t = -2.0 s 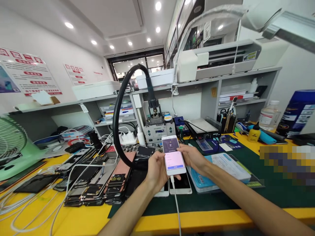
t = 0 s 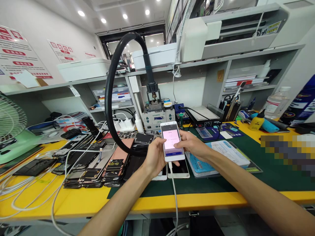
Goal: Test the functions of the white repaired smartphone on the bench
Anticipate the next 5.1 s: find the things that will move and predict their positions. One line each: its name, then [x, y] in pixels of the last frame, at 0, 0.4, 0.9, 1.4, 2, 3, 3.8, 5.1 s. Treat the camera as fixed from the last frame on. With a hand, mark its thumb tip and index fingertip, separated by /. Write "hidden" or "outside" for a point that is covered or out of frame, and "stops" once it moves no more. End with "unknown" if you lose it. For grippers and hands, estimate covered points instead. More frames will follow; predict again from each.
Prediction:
right hand: [174, 146]/[168, 136] [176, 136]/[167, 134] [177, 131]/[167, 134] [176, 131]/[167, 135] stops

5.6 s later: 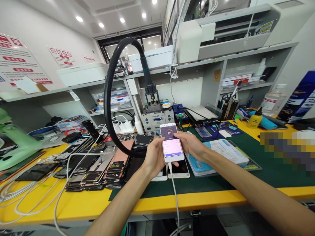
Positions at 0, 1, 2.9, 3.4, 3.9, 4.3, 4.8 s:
white smartphone: [172, 142] [172, 143] [169, 140] [169, 140] [168, 139] [165, 136] [168, 134]
left hand: [165, 138]/[175, 134] [165, 138]/[175, 134] [165, 140]/[174, 133] [164, 139]/[175, 133] [159, 134]/[174, 132] [154, 128]/[170, 131] [155, 125]/[173, 130]

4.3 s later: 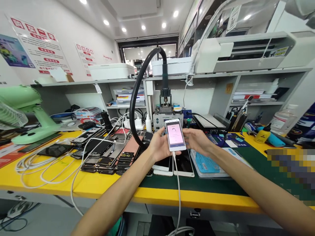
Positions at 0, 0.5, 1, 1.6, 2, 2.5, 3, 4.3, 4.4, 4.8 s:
white smartphone: [175, 135] [179, 134] [180, 140] [180, 141] stops
left hand: [166, 127]/[180, 131] [168, 124]/[183, 131] [170, 129]/[185, 135] stops
right hand: [182, 130]/[176, 131] [188, 136]/[179, 128] [182, 147]/[178, 135] [182, 148]/[179, 136] [180, 146]/[178, 137] [180, 144]/[179, 138] [182, 148]/[178, 136] [181, 150]/[178, 136] [180, 151]/[177, 135] [182, 146]/[179, 136]

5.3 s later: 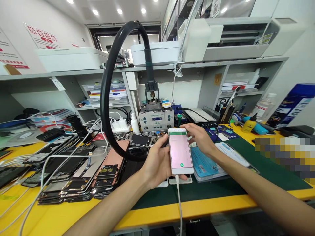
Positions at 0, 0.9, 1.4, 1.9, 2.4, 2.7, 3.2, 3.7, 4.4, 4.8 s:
white smartphone: [180, 151] [189, 163] [189, 164] [188, 160] [185, 155] [186, 156] [188, 160] stops
left hand: [167, 135]/[188, 144] [178, 142]/[197, 161] [178, 143]/[197, 160] [175, 140]/[195, 156] [172, 137]/[194, 151] [172, 137]/[194, 150] [174, 139]/[196, 156] [174, 140]/[196, 156] stops
right hand: [185, 126]/[179, 129] [175, 127]/[179, 141] [175, 128]/[180, 142] [182, 123]/[186, 138] [186, 124]/[183, 129] [187, 123]/[181, 129] [183, 133]/[177, 125] [182, 136]/[177, 126] [183, 133]/[184, 137] [182, 136]/[184, 139]

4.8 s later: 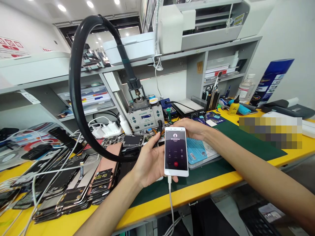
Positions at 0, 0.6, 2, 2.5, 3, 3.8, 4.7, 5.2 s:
white smartphone: [176, 151] [176, 152] [161, 139] [163, 141] [171, 147] stops
small white card: [211, 123] [211, 123] hidden hidden [171, 115] [168, 121] [175, 117] [175, 117]
left hand: [161, 134]/[183, 144] [160, 134]/[183, 146] [150, 129]/[165, 132] [151, 128]/[167, 133] [157, 132]/[177, 139] stops
right hand: [170, 129]/[172, 133] [169, 129]/[169, 129] [205, 118]/[210, 118] [206, 117]/[210, 116] [171, 114]/[172, 114] [168, 118]/[167, 119] [176, 116]/[179, 115] [176, 117]/[180, 115]

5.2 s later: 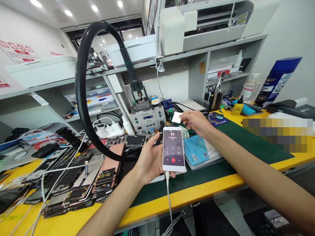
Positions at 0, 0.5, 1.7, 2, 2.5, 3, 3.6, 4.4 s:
small white card: [177, 117] [169, 122] [176, 116] [179, 118] [178, 116] [169, 120] [169, 122] [176, 116]
left hand: [161, 134]/[181, 141] [160, 134]/[180, 141] [161, 133]/[180, 142] [160, 133]/[179, 141] [160, 133]/[180, 142] [161, 133]/[180, 142] [161, 134]/[180, 143] [171, 159]/[171, 146]
right hand: [178, 118]/[182, 116] [171, 120]/[169, 122] [180, 116]/[180, 116] [181, 120]/[183, 119] [180, 117]/[181, 117] [172, 121]/[170, 119] [171, 124]/[170, 121] [179, 117]/[179, 115]

